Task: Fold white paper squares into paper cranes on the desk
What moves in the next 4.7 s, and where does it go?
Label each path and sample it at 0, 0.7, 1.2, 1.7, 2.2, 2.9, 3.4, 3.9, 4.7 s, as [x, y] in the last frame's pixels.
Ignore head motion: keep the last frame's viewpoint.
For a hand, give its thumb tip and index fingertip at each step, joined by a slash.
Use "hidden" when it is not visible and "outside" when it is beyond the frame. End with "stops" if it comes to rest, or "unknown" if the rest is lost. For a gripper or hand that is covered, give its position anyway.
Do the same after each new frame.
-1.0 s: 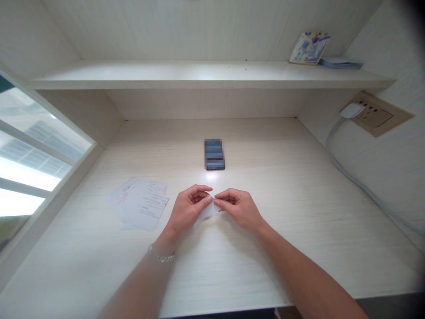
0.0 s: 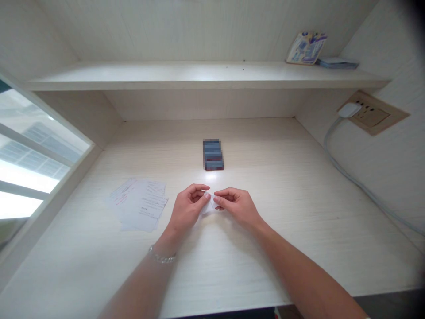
right hand: [216, 198]/[214, 196] [217, 201]/[217, 195] [218, 199]/[215, 197] [217, 199]/[215, 195] [219, 202]/[217, 191] [219, 203]/[216, 198] [216, 202]/[213, 202] [217, 201]/[215, 201] [215, 201]/[216, 205]

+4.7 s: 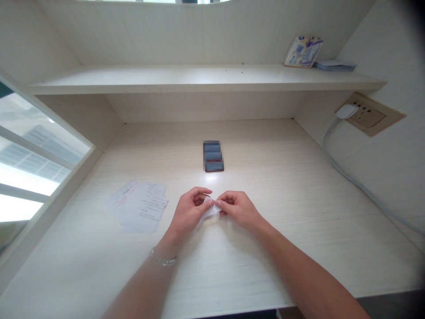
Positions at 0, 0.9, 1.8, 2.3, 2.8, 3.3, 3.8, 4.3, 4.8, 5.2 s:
folded white paper square: [211, 209] [209, 204] [209, 207] [208, 206] [208, 208] [212, 211] [205, 201] [214, 212] [216, 211] [216, 207]
left hand: [214, 201]/[212, 194] [207, 197]/[203, 190] [212, 198]/[210, 192] [209, 198]/[206, 192] [209, 197]/[205, 190] [213, 200]/[205, 193] [200, 191]/[193, 185] [209, 204]/[210, 197] [208, 202]/[210, 194] [209, 200]/[210, 192]
right hand: [216, 202]/[216, 207] [217, 200]/[218, 206] [215, 202]/[214, 205] [215, 203]/[213, 203] [216, 202]/[214, 205] [219, 206]/[219, 210] [221, 195]/[219, 199] [221, 198]/[221, 201] [223, 197]/[224, 200] [224, 193]/[224, 196]

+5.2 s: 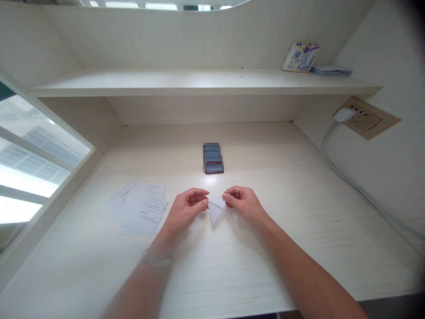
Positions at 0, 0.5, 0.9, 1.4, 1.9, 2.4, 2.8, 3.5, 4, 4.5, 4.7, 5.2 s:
folded white paper square: [215, 209] [213, 201] [215, 202] [214, 197] [214, 196] [211, 196] [214, 198] [216, 195] [217, 203] [222, 205] [223, 207] [224, 209]
right hand: [224, 196]/[223, 199] [222, 197]/[222, 193] [218, 201]/[217, 204] [219, 201]/[215, 201] [220, 199]/[217, 202] [220, 202]/[216, 199] [219, 201]/[215, 199] [221, 199]/[216, 196] [221, 203]/[215, 200] [222, 204]/[217, 201] [220, 204]/[217, 202] [219, 206]/[217, 201]

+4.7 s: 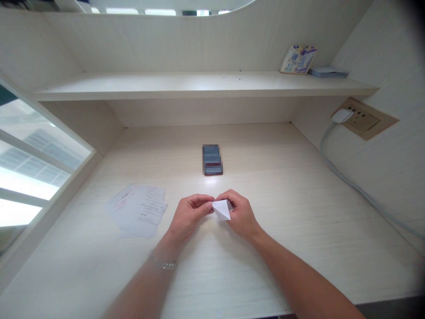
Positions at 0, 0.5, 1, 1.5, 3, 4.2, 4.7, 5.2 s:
right hand: [219, 206]/[216, 204] [218, 208]/[216, 203] [217, 209]/[216, 205] [217, 207]/[216, 203] [220, 199]/[216, 192] [220, 198]/[218, 195] [219, 198]/[217, 194] [219, 198]/[220, 196]

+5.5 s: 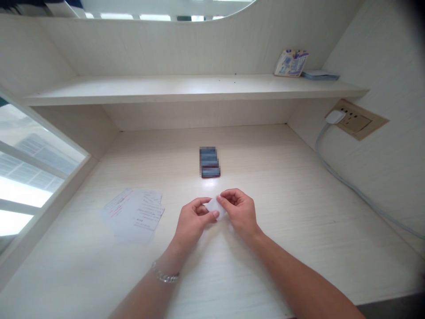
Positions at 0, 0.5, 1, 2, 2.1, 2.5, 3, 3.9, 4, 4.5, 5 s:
folded white paper square: [216, 208] [216, 208] [217, 208] [212, 200] [212, 200] [210, 197] [210, 195] [210, 194] [210, 194] [211, 195] [213, 199]
left hand: [219, 213]/[214, 201] [211, 203]/[215, 206] [214, 206]/[213, 195] [216, 209]/[213, 201] [216, 210]/[213, 201] [214, 205]/[209, 200] [213, 204]/[208, 196] [211, 206]/[206, 192] [209, 205]/[204, 192] [213, 206]/[204, 190] [213, 205]/[213, 208]
right hand: [220, 198]/[222, 197] [219, 197]/[222, 197] [219, 197]/[221, 197] [218, 202]/[219, 194] [218, 202]/[219, 193] [214, 205]/[216, 196] [217, 201]/[220, 191] [225, 193]/[222, 188] [223, 194]/[222, 187] [218, 200]/[218, 191] [217, 200]/[216, 199]

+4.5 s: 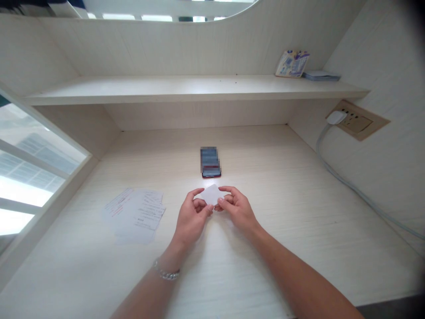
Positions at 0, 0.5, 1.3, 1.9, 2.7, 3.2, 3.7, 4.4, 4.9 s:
folded white paper square: [212, 195] [214, 199] [216, 207] [218, 206] [214, 197] [215, 197] [215, 199] [218, 211] [217, 210]
left hand: [214, 206]/[205, 190] [214, 205]/[214, 208] [206, 201]/[208, 204] [213, 204]/[211, 209] [214, 204]/[211, 212] [218, 207]/[215, 216] [216, 206]/[216, 207] [215, 206]/[215, 205] [215, 206]/[215, 203]
right hand: [219, 200]/[219, 191] [219, 200]/[217, 199] [218, 200]/[218, 204] [220, 197]/[220, 204] [217, 201]/[217, 201] [217, 202]/[216, 202] [218, 204]/[216, 203] [218, 202]/[217, 198] [217, 202]/[213, 199]

